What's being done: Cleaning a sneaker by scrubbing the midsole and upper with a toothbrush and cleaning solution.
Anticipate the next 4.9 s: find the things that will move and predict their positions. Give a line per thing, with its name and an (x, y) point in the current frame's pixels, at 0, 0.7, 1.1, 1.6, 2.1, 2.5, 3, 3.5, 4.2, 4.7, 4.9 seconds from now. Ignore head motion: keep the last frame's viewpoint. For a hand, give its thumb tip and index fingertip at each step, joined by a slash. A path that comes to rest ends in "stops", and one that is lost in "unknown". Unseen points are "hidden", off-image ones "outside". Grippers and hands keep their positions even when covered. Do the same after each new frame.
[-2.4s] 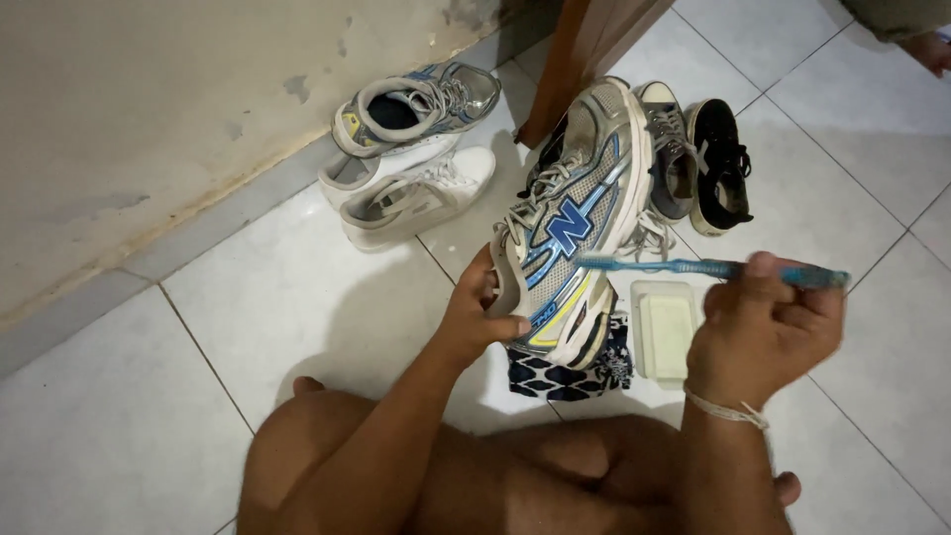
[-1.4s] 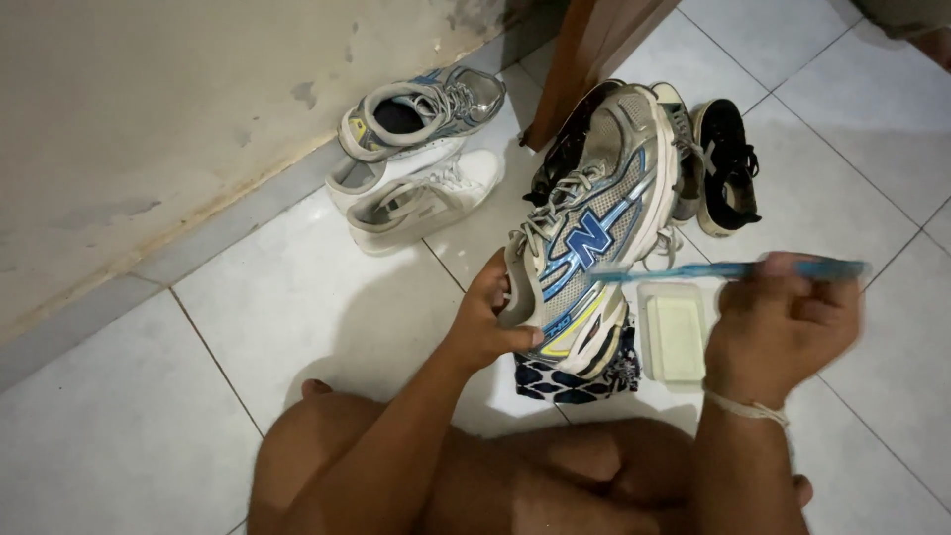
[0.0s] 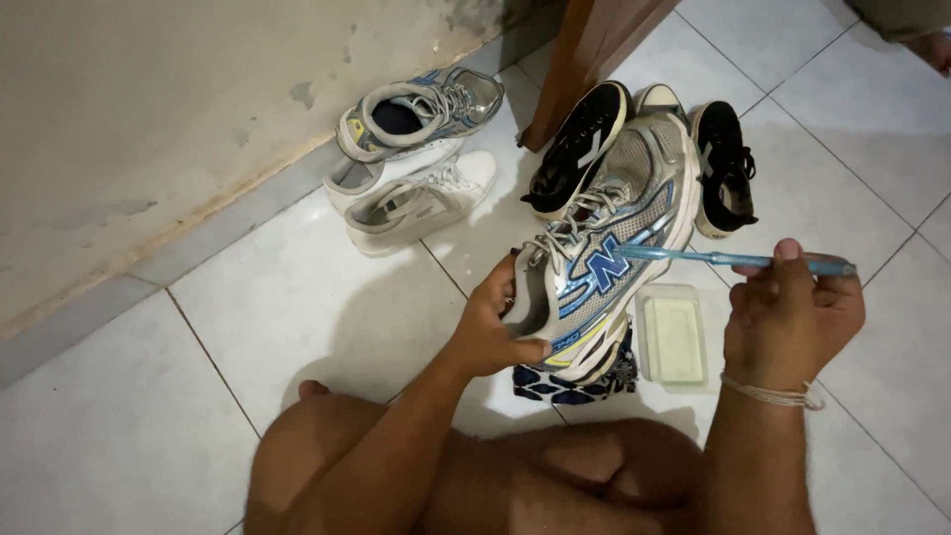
silver and blue running sneaker: (609, 250) (605, 254) (600, 245) (599, 237) (604, 241) (598, 234) (588, 226) (575, 219) (570, 215) (565, 213) (563, 211)
blue toothbrush: (736, 260) (673, 271) (737, 257) (689, 269) (693, 271) (659, 286) (653, 282) (653, 291) (679, 273) (659, 291) (700, 268)
left hand: (542, 350)/(537, 262) (544, 350)/(544, 268) (540, 344)/(537, 262) (540, 341)/(534, 257) (544, 340)/(539, 257) (540, 339)/(537, 260) (536, 336)/(534, 257) (529, 330)/(521, 250) (529, 328)/(519, 247) stops
right hand: (793, 247)/(807, 267) (727, 252)/(732, 262) (793, 239)/(808, 257) (740, 248)/(753, 262) (748, 248)/(758, 265) (704, 260)/(713, 264) (693, 254)/(702, 267) (687, 266)/(699, 270) (722, 256)/(730, 259) (694, 266)/(708, 269) (739, 253)/(750, 264)

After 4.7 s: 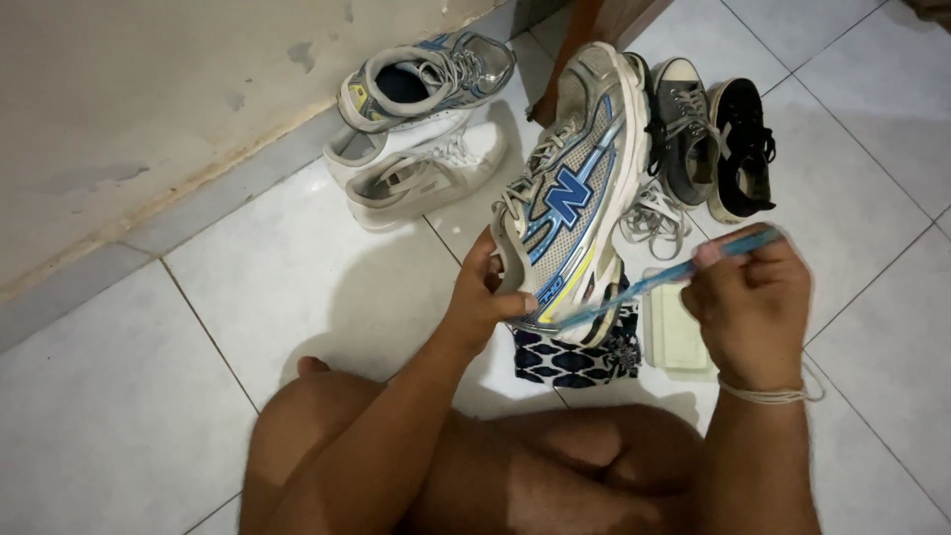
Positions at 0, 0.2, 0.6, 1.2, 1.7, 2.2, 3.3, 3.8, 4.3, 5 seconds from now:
blue toothbrush: (667, 275) (712, 252) (699, 260) (700, 253) (666, 269) (673, 260) (642, 276) (663, 271) (701, 258) (698, 255)
right hand: (705, 249)/(721, 253) (755, 237)/(766, 248) (753, 233)/(756, 247) (762, 226)/(760, 244) (721, 236)/(727, 250) (729, 240)/(731, 248) (681, 244)/(687, 249) (705, 244)/(708, 261) (754, 239)/(763, 248) (748, 225)/(758, 235)

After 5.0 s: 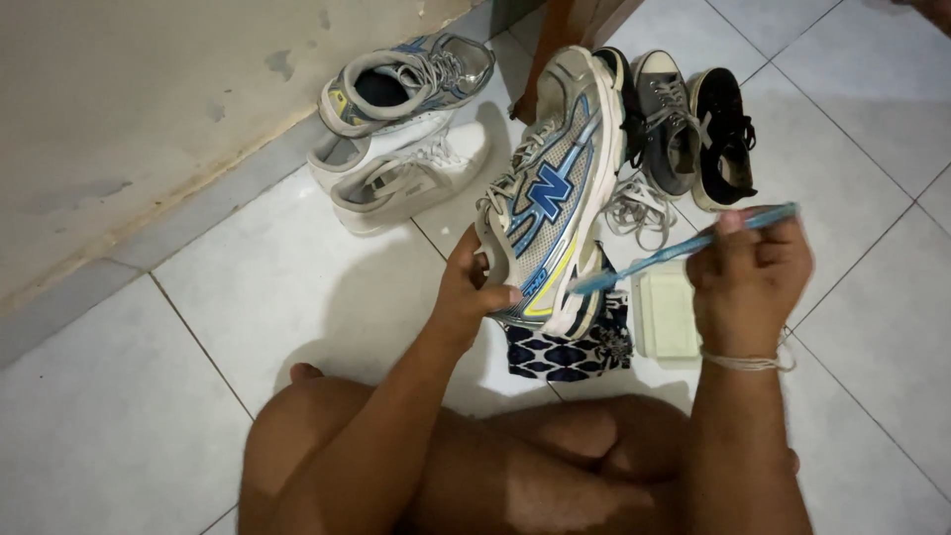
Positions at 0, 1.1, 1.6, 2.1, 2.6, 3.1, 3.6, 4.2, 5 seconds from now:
silver and blue running sneaker: (554, 190) (565, 197) (564, 195) (573, 204) (577, 211) (585, 218) (590, 224) (590, 219) (585, 173)
blue toothbrush: (684, 248) (705, 238) (695, 239) (694, 237) (692, 237) (706, 228) (704, 230) (696, 231) (622, 202)
left hand: (511, 302)/(510, 225) (513, 306)/(512, 230) (515, 305)/(511, 228) (520, 311)/(520, 237) (521, 315)/(523, 235) (526, 319)/(524, 236) (528, 324)/(525, 240) (530, 323)/(525, 238) (539, 303)/(509, 246)
right hand: (731, 218)/(741, 227) (767, 217)/(769, 236) (754, 217)/(757, 238) (753, 214)/(753, 234) (748, 214)/(751, 231) (770, 209)/(772, 230) (766, 213)/(766, 226) (752, 220)/(746, 222) (533, 269)/(582, 252)

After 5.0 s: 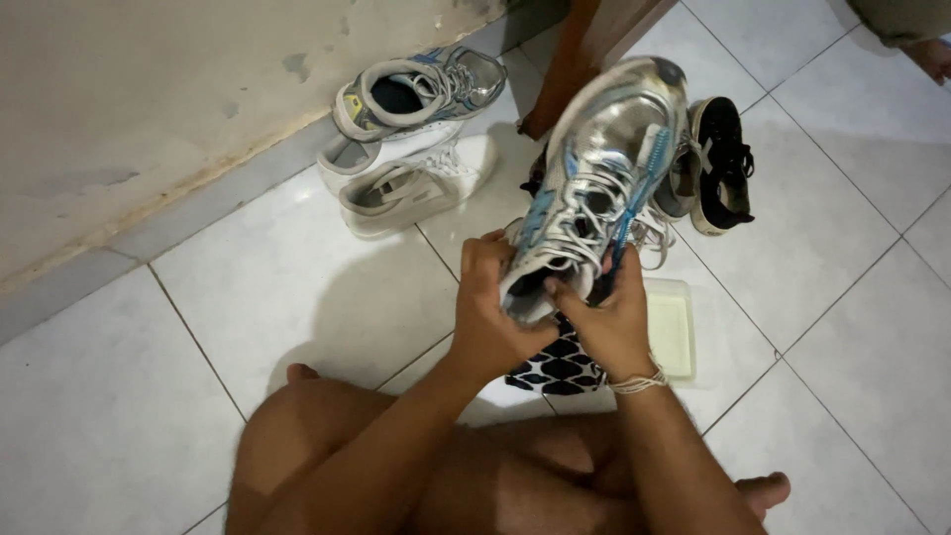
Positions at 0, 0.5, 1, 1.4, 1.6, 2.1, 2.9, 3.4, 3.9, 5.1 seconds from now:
silver and blue running sneaker: (597, 186) (625, 223) (560, 295) (488, 240) (502, 238) (592, 318) (563, 270) (535, 247) (540, 248) (582, 287)
blue toothbrush: (632, 215) (688, 192) (580, 217) (612, 228) (641, 214) (735, 199) (787, 206) (602, 253) (642, 238) (737, 250)
left hand: (547, 313)/(520, 255) (558, 292)/(511, 215) (528, 276)/(493, 221) (473, 260)/(410, 228) (431, 244)/(421, 211) (550, 345)/(543, 292) (546, 336)/(534, 266) (544, 310)/(519, 254) (541, 314)/(521, 258) (552, 358)/(546, 268)
right hand: (541, 279)/(590, 263) (624, 265)/(622, 248) (647, 253)/(623, 262) (635, 243)/(601, 261) (593, 262)/(619, 249) (687, 291)/(722, 258) (792, 228)/(747, 249) (621, 267)/(608, 286) (656, 251)/(647, 249) (778, 235)/(800, 231)

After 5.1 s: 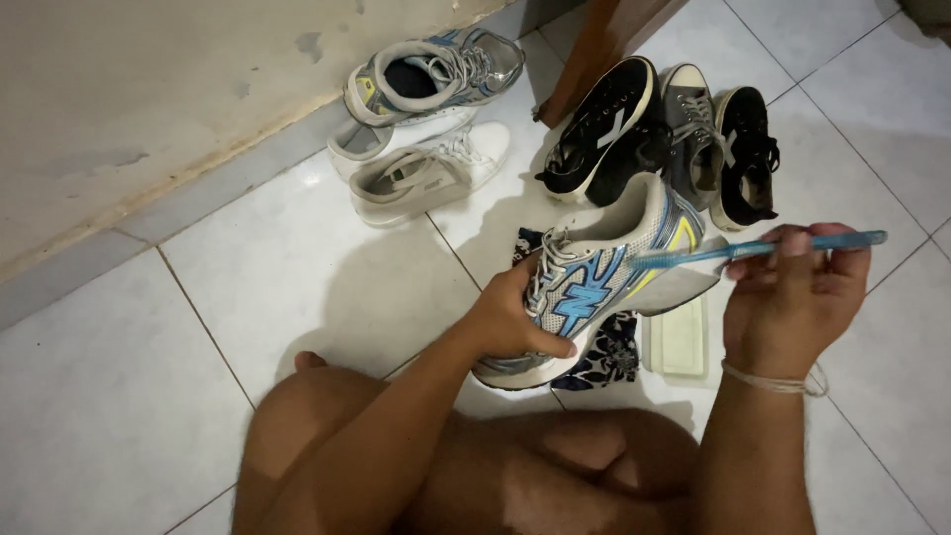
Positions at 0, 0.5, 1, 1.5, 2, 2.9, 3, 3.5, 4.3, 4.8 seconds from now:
silver and blue running sneaker: (594, 282) (590, 283) (596, 281) (586, 281) (585, 282) (582, 276) (577, 275) stops
blue toothbrush: (756, 248) (738, 255) (789, 257) (675, 272) (661, 275) (693, 248) (651, 258) (684, 245) (679, 255) (712, 246)
left hand: (562, 354)/(558, 263) (558, 349)/(546, 260) (559, 347)/(552, 263) (554, 349)/(551, 264) (552, 346)/(549, 265) (565, 337)/(537, 264) (564, 338)/(538, 270) (550, 327)/(537, 261) (553, 332)/(530, 256) (560, 328)/(537, 267)
right hand: (800, 234)/(823, 231) (770, 245)/(793, 242) (827, 244)/(863, 253) (695, 265)/(725, 256) (677, 263)/(705, 249) (733, 225)/(752, 232) (677, 241)/(697, 244) (716, 234)/(726, 237) (711, 244)/(730, 243) (752, 234)/(772, 239)

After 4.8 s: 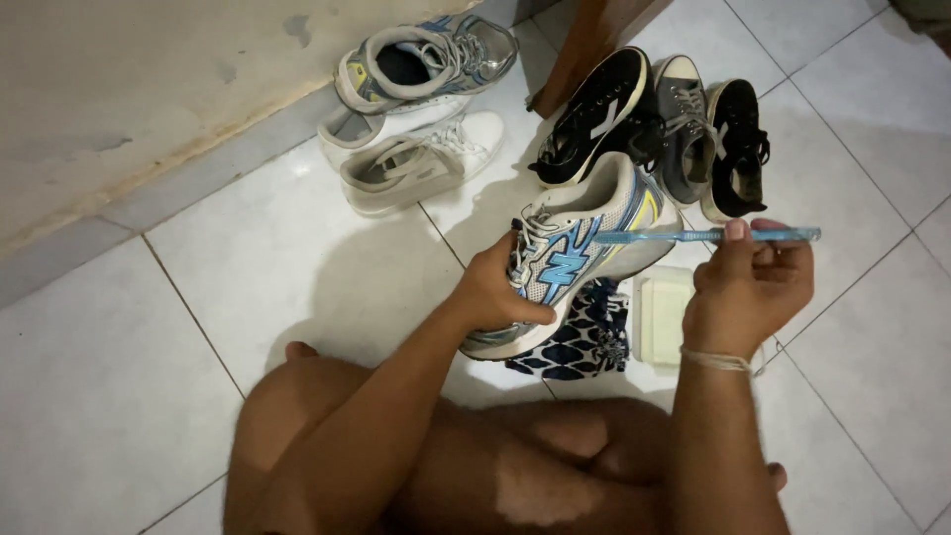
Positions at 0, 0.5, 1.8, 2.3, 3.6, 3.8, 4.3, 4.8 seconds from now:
blue toothbrush: (706, 235) (670, 239) (658, 240) (624, 248) (627, 245) (655, 235) (650, 237) (711, 224)
right hand: (745, 222)/(765, 228) (710, 217)/(733, 219) (673, 222)/(709, 223) (645, 227)/(674, 225) (657, 226)/(678, 225) (688, 223)/(704, 224) (693, 220)/(713, 219) (751, 220)/(771, 216)

